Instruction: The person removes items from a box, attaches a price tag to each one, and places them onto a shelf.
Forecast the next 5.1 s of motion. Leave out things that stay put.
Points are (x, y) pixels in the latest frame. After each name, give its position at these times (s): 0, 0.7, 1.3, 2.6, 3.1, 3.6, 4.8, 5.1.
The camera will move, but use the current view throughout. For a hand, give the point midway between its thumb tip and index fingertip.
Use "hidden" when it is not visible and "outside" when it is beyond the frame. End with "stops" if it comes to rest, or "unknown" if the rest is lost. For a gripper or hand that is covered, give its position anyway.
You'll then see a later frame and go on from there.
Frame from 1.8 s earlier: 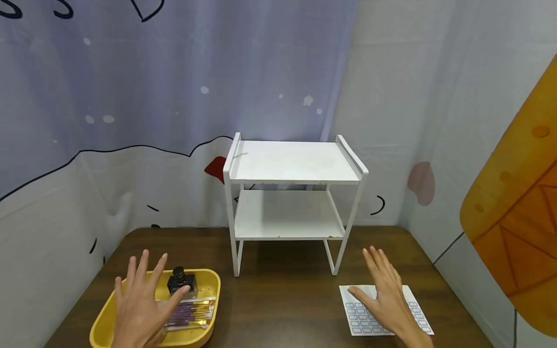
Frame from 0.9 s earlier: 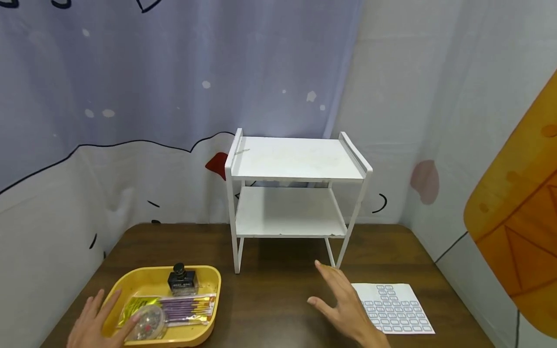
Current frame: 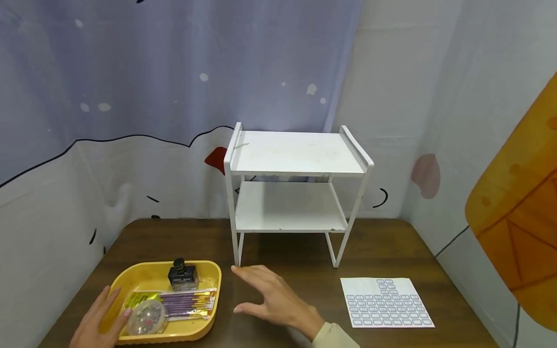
small clear round plastic jar of pins: (148, 317) (148, 317) (148, 317) (145, 320) (145, 321) (141, 320) (150, 312) (160, 301)
right hand: (232, 286) (186, 300) (156, 310) (147, 315) (144, 317) (145, 315) (145, 312) (155, 301)

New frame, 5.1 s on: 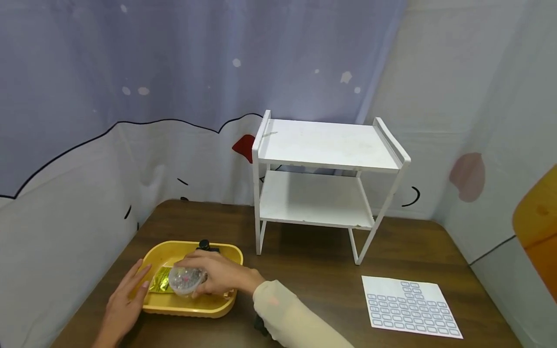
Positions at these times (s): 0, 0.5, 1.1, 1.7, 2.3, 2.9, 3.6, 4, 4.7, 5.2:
small clear round plastic jar of pins: (186, 279) (220, 272) (283, 283) (293, 292) stops
left hand: (151, 270) (151, 270) (151, 270) (150, 270) (150, 269) (148, 259) (264, 278) (316, 307) (377, 343) (378, 343)
right hand: (181, 279) (216, 271) (277, 282) (288, 290) (302, 282) (367, 276) (402, 287) (411, 291) stops

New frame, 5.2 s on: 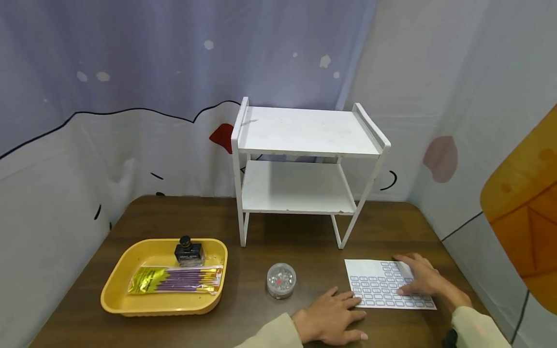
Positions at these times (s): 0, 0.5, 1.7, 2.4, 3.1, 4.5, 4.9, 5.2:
white sheet of blue-bordered price labels: (389, 284) (390, 285) (381, 278) (372, 294) (359, 292) (360, 296) (357, 302) (357, 301)
left hand: (362, 323) (363, 324) (352, 285) (349, 258) (341, 261) (339, 270) (341, 276) (341, 277)
right hand: (391, 272) (390, 271) (385, 256) (373, 269) (366, 262) (369, 265) (365, 268) (364, 269)

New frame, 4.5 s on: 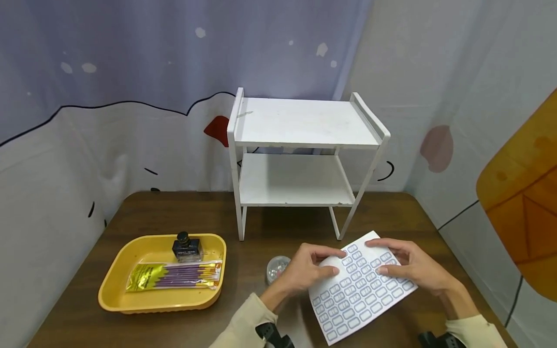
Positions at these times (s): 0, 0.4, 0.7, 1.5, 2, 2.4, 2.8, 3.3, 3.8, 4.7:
white sheet of blue-bordered price labels: (360, 288) (357, 293) (357, 293) (355, 292) (356, 292) (355, 292) (353, 295) (352, 298) (353, 298) (388, 280)
right hand: (368, 256) (364, 260) (363, 260) (365, 258) (366, 258) (364, 258) (362, 261) (361, 263) (363, 264) (397, 257)

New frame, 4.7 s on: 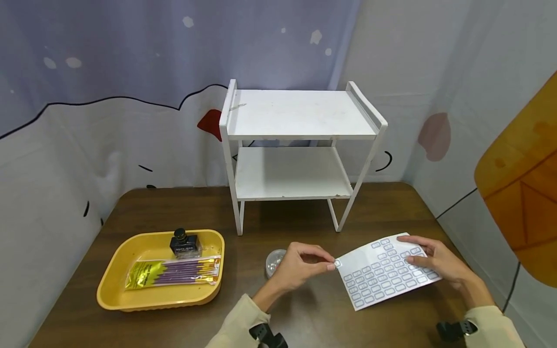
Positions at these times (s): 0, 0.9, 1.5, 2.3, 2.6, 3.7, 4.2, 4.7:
small clear round plastic jar of pins: (277, 263) (277, 263) (277, 263) (280, 268) (282, 268) (299, 250) stops
small blue-bordered price sticker: (338, 264) (313, 261) (288, 252) (272, 249) (273, 250) (283, 256) stops
left hand: (331, 264) (313, 261) (287, 252) (271, 246) (273, 247) (284, 252) stops
right hand: (396, 247) (404, 257) (337, 245) (277, 265) (277, 264) (293, 245) stops

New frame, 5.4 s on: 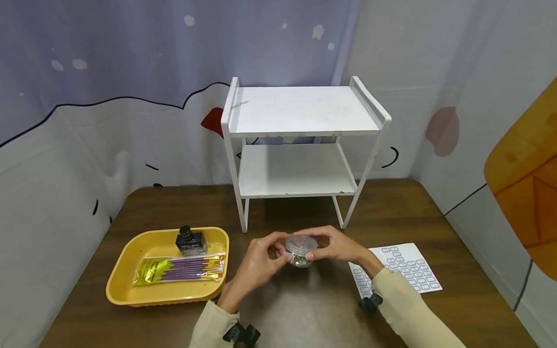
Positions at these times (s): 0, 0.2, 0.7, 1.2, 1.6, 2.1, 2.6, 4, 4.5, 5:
small clear round plastic jar of pins: (300, 250) (301, 250) (302, 249) (302, 251) (301, 252) (303, 255) (300, 250) (295, 240) stops
left hand: (288, 247) (288, 247) (287, 246) (285, 246) (285, 247) (287, 249) (286, 244) (280, 236) stops

